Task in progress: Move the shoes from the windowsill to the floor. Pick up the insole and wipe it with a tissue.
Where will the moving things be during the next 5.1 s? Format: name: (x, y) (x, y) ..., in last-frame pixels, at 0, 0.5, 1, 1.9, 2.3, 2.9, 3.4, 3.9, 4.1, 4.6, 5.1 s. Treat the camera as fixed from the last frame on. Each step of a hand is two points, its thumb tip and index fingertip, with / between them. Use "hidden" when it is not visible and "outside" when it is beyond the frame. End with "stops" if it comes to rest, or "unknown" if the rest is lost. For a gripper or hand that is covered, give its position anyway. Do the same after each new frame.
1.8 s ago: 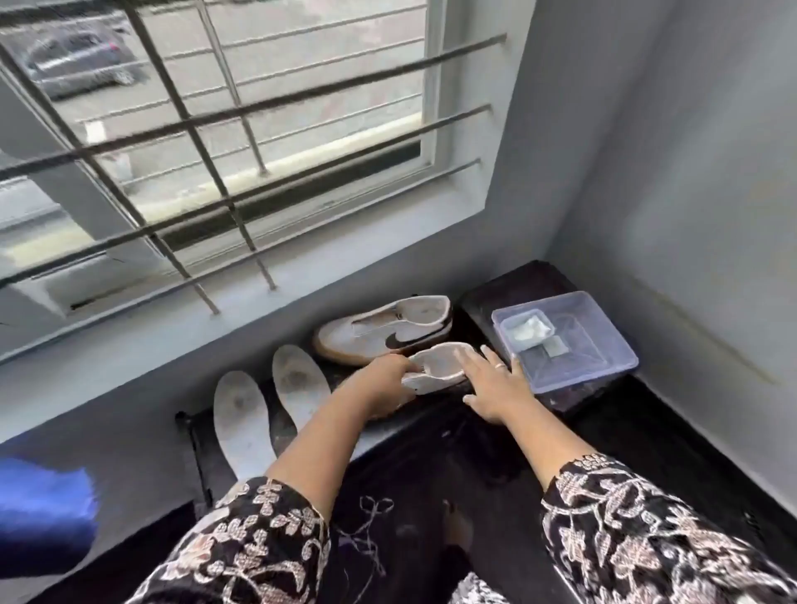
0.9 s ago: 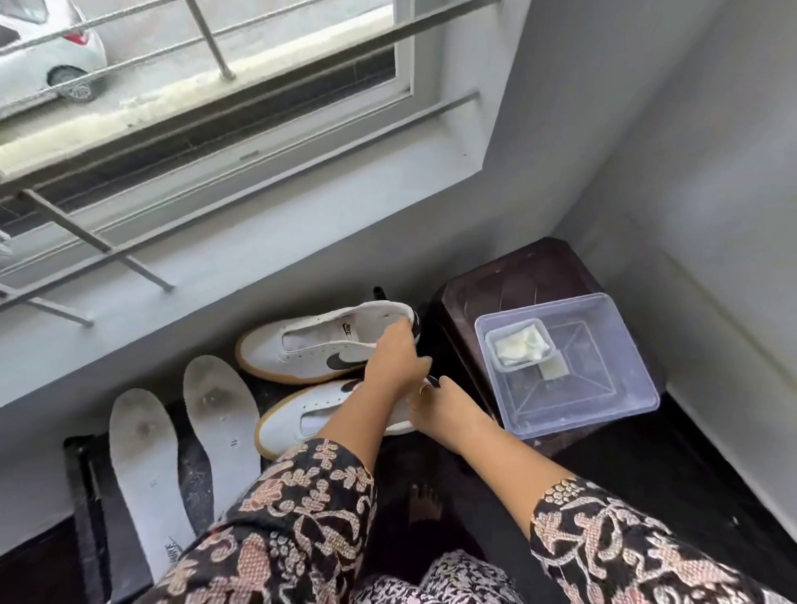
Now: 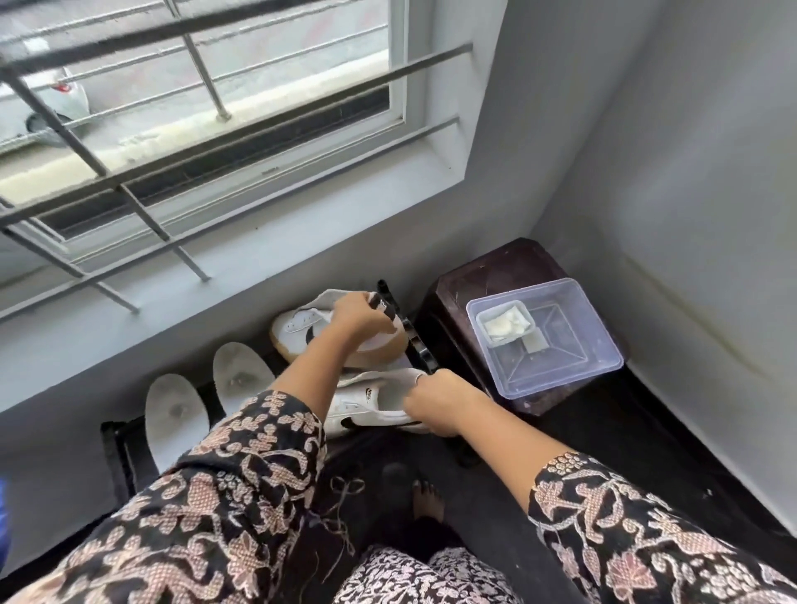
white sneaker with black swoosh: (326, 331) (310, 417) outside (535, 517) (526, 500) (523, 489) (517, 489) (517, 489) (517, 489) hidden hidden
white sneaker with black swoosh: (371, 402) (433, 490) outside (564, 576) (555, 549) (547, 527) (545, 527) (545, 527) (545, 527) hidden hidden
white Nike insole: (245, 384) (245, 384) (245, 384) (245, 384) (245, 384) (245, 384) (245, 384) (245, 384) (245, 384) (245, 384) (271, 419)
left hand: (393, 326)/(385, 320) (346, 446)/(353, 407) outside/(497, 569) (504, 537)/(531, 534) (497, 520)/(509, 521) (483, 515)/(494, 516) (487, 509)/(494, 508) (438, 475)/(446, 470) (377, 461)/(381, 448) (242, 460)/(230, 446) (256, 450)/(269, 440)
right hand: (421, 407)/(421, 404) (456, 553)/(468, 529) outside (540, 602)/(557, 588) (531, 572)/(538, 559) (515, 559)/(509, 543) (512, 538)/(503, 522) (441, 438)/(436, 435) (385, 418)/(384, 418) (277, 432)/(278, 420) (294, 422)/(289, 403)

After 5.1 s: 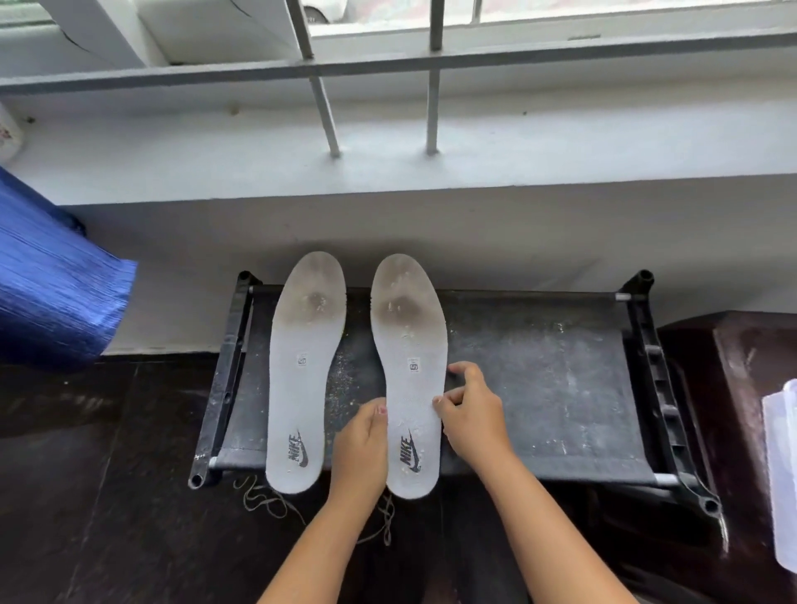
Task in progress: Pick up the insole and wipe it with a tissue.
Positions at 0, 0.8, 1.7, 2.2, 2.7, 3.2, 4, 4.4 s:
white Nike insole: (412, 374) (412, 377) (423, 400) (482, 565) (526, 411) (520, 405) (395, 480) (408, 440)
small white tissue: outside outside outside outside outside outside (500, 407) (493, 386)
left hand: (382, 403)/(400, 400) (379, 378)/(405, 404) (397, 405)/(429, 415) (452, 526)/outside (560, 438)/(581, 427) (545, 399)/(553, 384) (349, 449)/(441, 471) (354, 407)/(439, 407)
right hand: (439, 396)/(444, 368) (444, 397)/(447, 365) (454, 437)/(452, 406) outside outside outside (488, 464)/(502, 461) (474, 437)/(486, 429)

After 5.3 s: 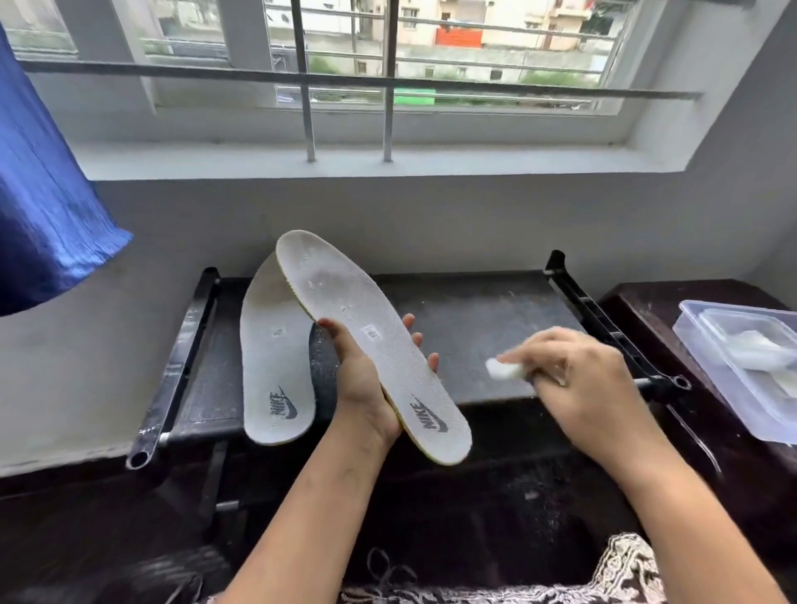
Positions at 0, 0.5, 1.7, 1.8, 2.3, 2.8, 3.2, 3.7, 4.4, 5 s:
white Nike insole: (374, 342) (380, 339) (444, 389) (442, 389) (431, 396) (440, 398) (437, 394) (408, 307) (366, 325) (384, 327)
small white tissue: (508, 369) (491, 374) (491, 325) (490, 314) (437, 331) (522, 304) (482, 314) (486, 328) (553, 318) (515, 303)
left hand: (323, 315)/(416, 313) (327, 315)/(418, 309) (412, 325)/(472, 367) (416, 325)/(472, 365) (410, 329)/(456, 359) (421, 332)/(469, 373) (422, 326)/(474, 364) (479, 358)/(465, 315) (389, 325)/(398, 300) (410, 327)/(433, 309)
right hand: (533, 368)/(499, 358) (525, 375)/(490, 373) (498, 345)/(481, 332) (493, 334)/(480, 319) (455, 345)/(435, 338) (533, 299)/(524, 307) (476, 312)/(475, 316) (479, 326)/(476, 327) (553, 305)/(553, 314) (523, 304)/(516, 313)

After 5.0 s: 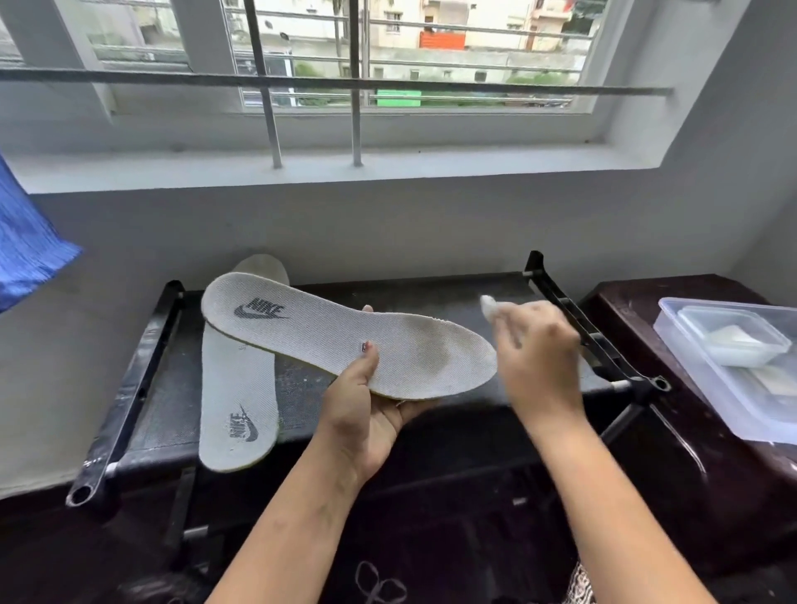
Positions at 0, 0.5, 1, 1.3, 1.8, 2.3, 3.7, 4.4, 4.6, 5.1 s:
white Nike insole: (349, 340) (354, 340) (328, 336) (344, 338) (378, 346) (403, 312) (463, 376) (369, 330) (357, 335) (325, 329)
small white tissue: (491, 308) (484, 312) (410, 338) (489, 337) (459, 358) (412, 361) (472, 334) (402, 351) (415, 452) (442, 455)
left hand: (377, 338)/(398, 320) (381, 340)/(400, 321) (361, 335)/(393, 325) (374, 338)/(391, 316) (407, 353)/(399, 338) (390, 344)/(401, 322) (398, 374)/(413, 372) (355, 318)/(443, 331) (334, 321)/(432, 343) (285, 321)/(370, 312)
right hand: (495, 310)/(489, 319) (485, 318)/(477, 324) (416, 346)/(405, 357) (489, 327)/(489, 353) (450, 366)/(449, 366) (407, 362)/(403, 356) (467, 334)/(464, 333) (393, 359)/(385, 357) (432, 459)/(405, 457) (459, 464)/(433, 463)

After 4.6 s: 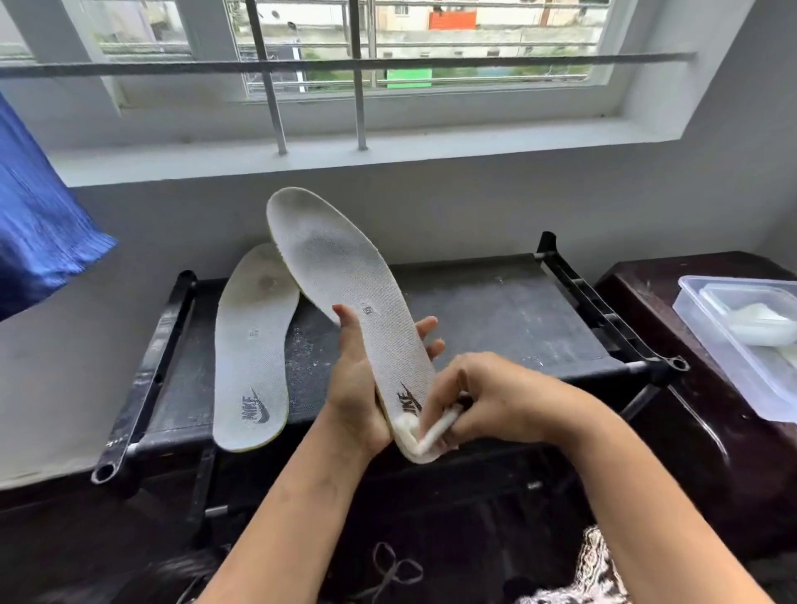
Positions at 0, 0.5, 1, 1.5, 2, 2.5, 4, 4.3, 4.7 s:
white Nike insole: (362, 318) (332, 313) (312, 300) (319, 298) (335, 297) (351, 299) (420, 378) (432, 314) (324, 305)
small white tissue: (422, 432) (449, 435) (438, 423) (443, 300) (453, 277) (430, 339) (460, 296) (490, 293) (397, 334)
left hand: (339, 304)/(438, 324) (291, 305)/(376, 296) (276, 294)/(359, 288) (282, 293)/(364, 287) (304, 292)/(393, 286) (315, 291)/(412, 306) (399, 314)/(464, 385) (363, 297)/(408, 301) (382, 287)/(428, 334)
right hand: (439, 439)/(412, 436) (467, 444)/(441, 442) (454, 416)/(430, 416) (452, 312)/(443, 298) (441, 303)/(431, 291) (431, 344)/(424, 338) (459, 310)/(462, 304) (483, 301)/(481, 292) (395, 345)/(388, 340)

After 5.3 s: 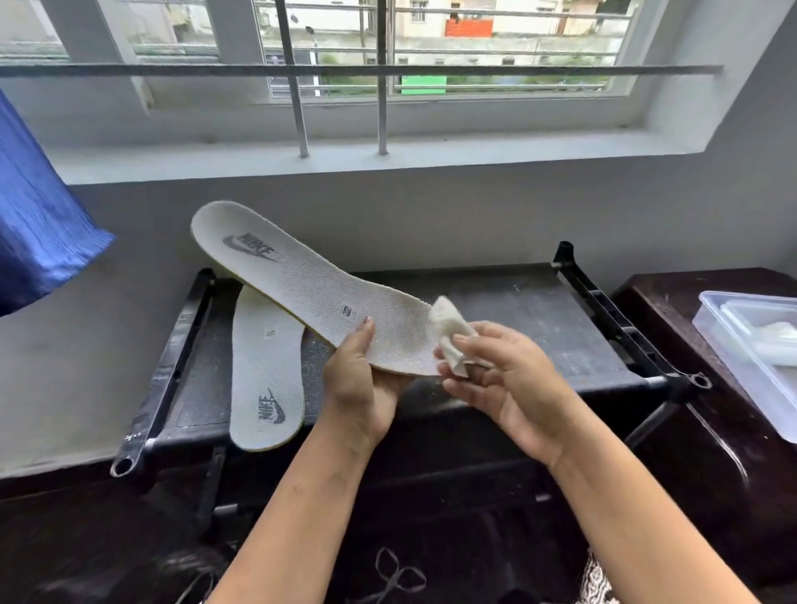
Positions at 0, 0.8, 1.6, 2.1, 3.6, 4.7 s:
white Nike insole: (334, 305) (342, 305) (362, 308) (360, 303) (333, 307) (428, 313)
small white tissue: (450, 333) (424, 286) (469, 250) (403, 333) (497, 349) hidden
left hand: (377, 317)/(402, 309) (377, 316)/(414, 308) (399, 319)/(434, 311) (390, 321)/(431, 323) (379, 297)/(404, 302) (411, 342)/(383, 332)
right hand: (451, 336)/(444, 338) (438, 311)/(419, 281) (475, 265)/(467, 236) (431, 345)/(404, 313) (501, 353)/(479, 335) (433, 338)/(412, 345)

